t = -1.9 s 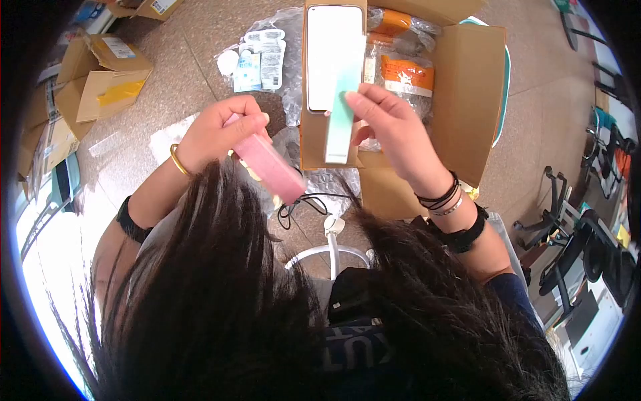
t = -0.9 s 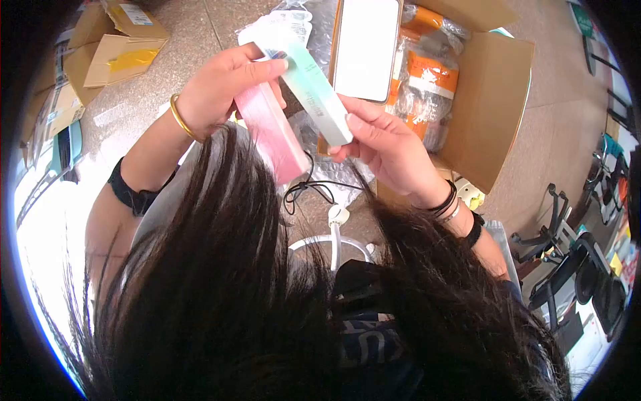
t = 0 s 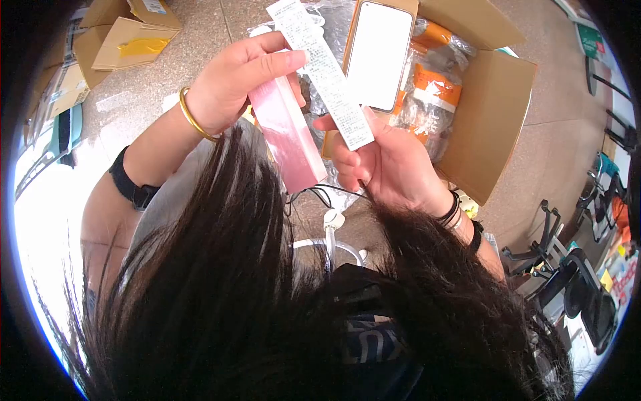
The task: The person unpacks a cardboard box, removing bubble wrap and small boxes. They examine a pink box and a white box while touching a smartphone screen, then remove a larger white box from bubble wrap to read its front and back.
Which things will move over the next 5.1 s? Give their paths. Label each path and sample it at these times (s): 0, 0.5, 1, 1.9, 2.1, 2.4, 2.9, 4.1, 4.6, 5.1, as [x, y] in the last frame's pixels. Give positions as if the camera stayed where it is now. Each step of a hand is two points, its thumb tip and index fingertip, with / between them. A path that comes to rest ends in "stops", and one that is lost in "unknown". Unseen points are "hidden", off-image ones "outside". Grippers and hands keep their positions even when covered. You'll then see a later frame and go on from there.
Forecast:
slim pink box: [285, 130] [286, 131] [287, 132] [289, 145] [284, 141] [285, 138] [284, 140] [296, 143] stops
slim white and mint-green box: [322, 73] [323, 75] [323, 78] [328, 92] [324, 87] [328, 93] [328, 94] [317, 115] [316, 115] [324, 113]
left hand: [300, 56]/[314, 58] [295, 50]/[310, 59] [297, 54]/[312, 60] [310, 82]/[322, 79] [306, 74]/[325, 70] [297, 57]/[318, 69] [297, 50]/[309, 82] [310, 78]/[311, 98] [304, 80]/[303, 102] [305, 86]/[316, 90]
right hand: [372, 104]/[317, 124] [369, 108]/[314, 129] [369, 112]/[312, 131] [336, 148]/[322, 133] [337, 148]/[324, 129] [337, 151]/[323, 130] [335, 150]/[323, 133] [319, 162]/[310, 154] [318, 160]/[311, 155] [325, 156]/[312, 145]

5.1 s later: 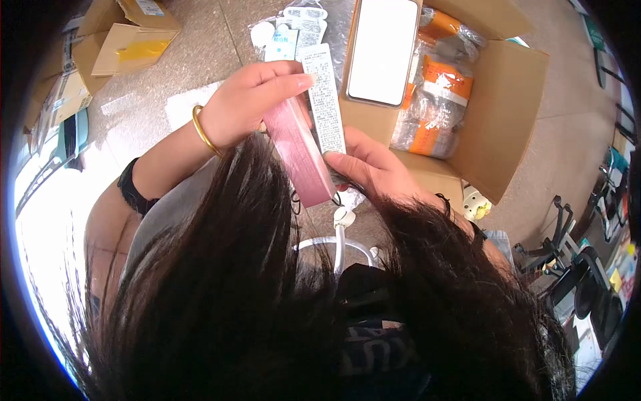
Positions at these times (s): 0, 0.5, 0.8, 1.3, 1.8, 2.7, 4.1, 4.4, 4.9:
slim white and mint-green box: [325, 110] [326, 106] [325, 105] [325, 83] [323, 82] [321, 73] [312, 75] [300, 67] [298, 67]
left hand: [303, 82]/[318, 86] [299, 82]/[317, 83] [303, 87]/[316, 91] [308, 76]/[318, 94] [305, 74]/[315, 93] [307, 73]/[315, 87] [315, 103]/[316, 107] [303, 93]/[300, 100] [302, 95]/[300, 100]
right hand: [327, 156]/[314, 145] [328, 151]/[313, 140] [331, 147]/[312, 140] [342, 159]/[316, 116] [359, 148]/[314, 114] [362, 112]/[329, 117] [336, 125]/[322, 136] [395, 105]/[393, 85] [374, 80]/[373, 51]

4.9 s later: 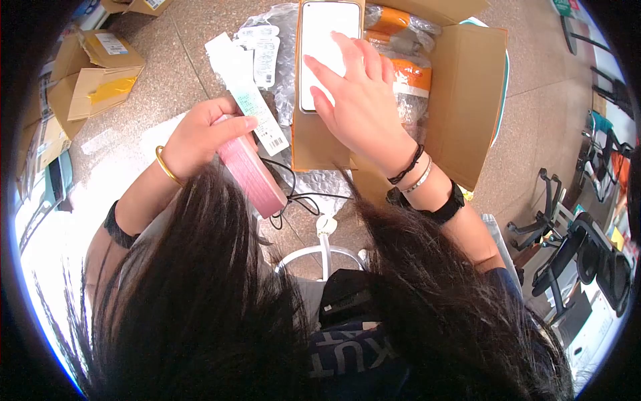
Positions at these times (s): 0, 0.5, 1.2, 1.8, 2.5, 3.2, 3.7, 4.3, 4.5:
slim pink box: [248, 167] [252, 185] [259, 181] [238, 125] [258, 130] [274, 147] [272, 140] [270, 132] [267, 126]
slim white and mint-green box: [245, 93] [251, 104] [535, 78] hidden hidden hidden hidden hidden hidden
left hand: [252, 120]/[254, 124] [259, 137]/[268, 128] [261, 139]/[273, 132] [248, 119]/[251, 124] [243, 129]/[248, 115] [252, 155]/[261, 131] [251, 149]/[258, 126] [250, 149]/[259, 121] [247, 148]/[259, 114]
right hand: [321, 91]/[314, 63] [311, 134]/[300, 126] [501, 104]/[497, 82] [474, 105]/[474, 104] [362, 101]/[335, 82] [366, 81]/[346, 61] [366, 86]/[343, 66] [366, 88]/[342, 71] [369, 83]/[348, 63]

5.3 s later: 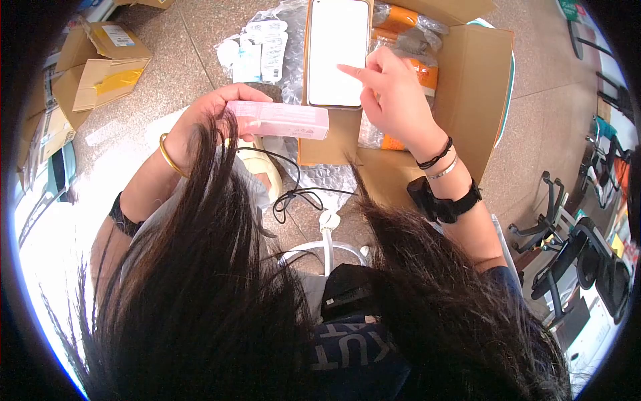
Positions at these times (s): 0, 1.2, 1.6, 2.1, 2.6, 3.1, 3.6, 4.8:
slim pink box: [277, 119] [241, 73] [251, 78] [241, 89] [245, 89] [244, 86] [255, 90] [209, 88]
left hand: [257, 127]/[267, 104] [214, 69]/[251, 77] [233, 100]/[259, 91] [252, 128]/[256, 79] [257, 135]/[241, 55] [250, 118]/[250, 61] [241, 131]/[253, 84] [205, 66]/[218, 65]
right hand: [373, 88]/[349, 69] [358, 94]/[347, 79] [362, 92]/[348, 77] [367, 93]/[348, 77] [365, 94]/[347, 76] [363, 90]/[344, 73] [368, 88]/[350, 71] [371, 90]/[351, 73]

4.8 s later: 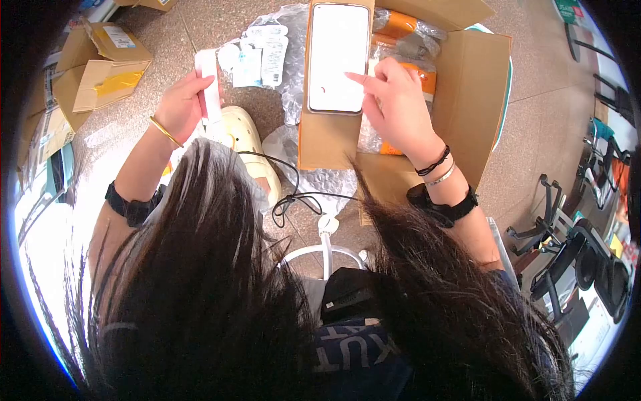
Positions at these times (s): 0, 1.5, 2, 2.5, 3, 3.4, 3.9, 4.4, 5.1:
slim pink box: [210, 92] [252, 99] [292, 107] [315, 108] [316, 103] [313, 100] [309, 106] [307, 122] [337, 107]
left hand: [206, 70]/[219, 69] [248, 89]/[257, 80] [265, 111]/[264, 90] [270, 134]/[274, 95] [264, 134]/[269, 85] [260, 132]/[269, 82] [252, 116]/[268, 90] [272, 117]/[280, 106] [295, 106]/[304, 90]
right hand: [371, 95]/[351, 79] [370, 90]/[351, 71] [333, 133]/[327, 98] [343, 131]/[345, 91] [348, 132]/[353, 83] [345, 129]/[351, 81] [339, 131]/[343, 85] [349, 139]/[356, 103] outside/[397, 400]

